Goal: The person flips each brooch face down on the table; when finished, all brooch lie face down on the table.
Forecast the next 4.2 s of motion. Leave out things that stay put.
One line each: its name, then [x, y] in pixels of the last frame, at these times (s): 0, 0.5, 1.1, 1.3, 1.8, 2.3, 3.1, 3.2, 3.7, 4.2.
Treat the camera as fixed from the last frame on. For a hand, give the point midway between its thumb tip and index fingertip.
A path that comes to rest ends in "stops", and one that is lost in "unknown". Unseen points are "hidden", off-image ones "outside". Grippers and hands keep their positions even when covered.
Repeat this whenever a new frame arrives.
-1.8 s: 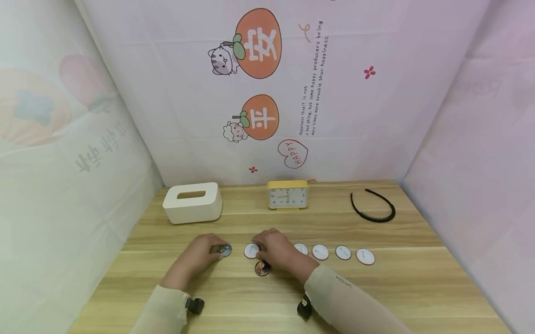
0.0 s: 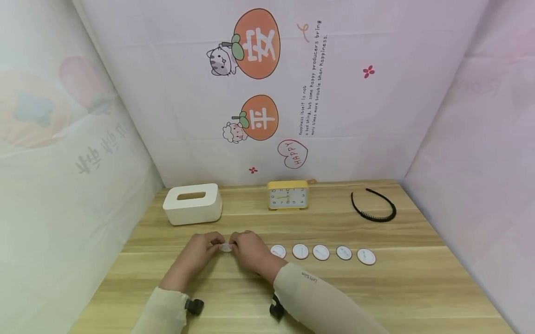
round brooch with orange-black picture and white back: [263, 268] [263, 268] [263, 268] [263, 268] [263, 268] [263, 268] [259, 271] [255, 273] [236, 275] [220, 276]
left hand: [229, 246] [230, 249] [229, 252] [229, 252] [229, 252] [229, 251] [229, 252] [228, 252] [227, 269] [223, 277]
right hand: [236, 246] [236, 246] [236, 250] [236, 251] [258, 246] [273, 262] [267, 271] [264, 273] [245, 275] [229, 276]

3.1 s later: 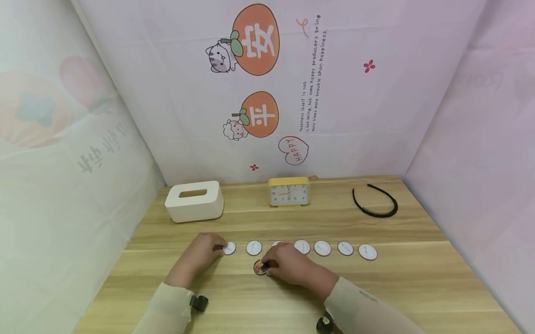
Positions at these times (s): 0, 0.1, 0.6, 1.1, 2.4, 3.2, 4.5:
round brooch with orange-black picture and white back: [261, 267] [257, 269] [238, 271] [222, 272] [214, 260] [212, 249] [211, 249]
left hand: [230, 249] [230, 249] [229, 266] [225, 274] [217, 258] [217, 249] [215, 247]
right hand: [268, 268] [265, 270] [247, 271] [231, 273] [225, 257] [222, 250] [221, 249]

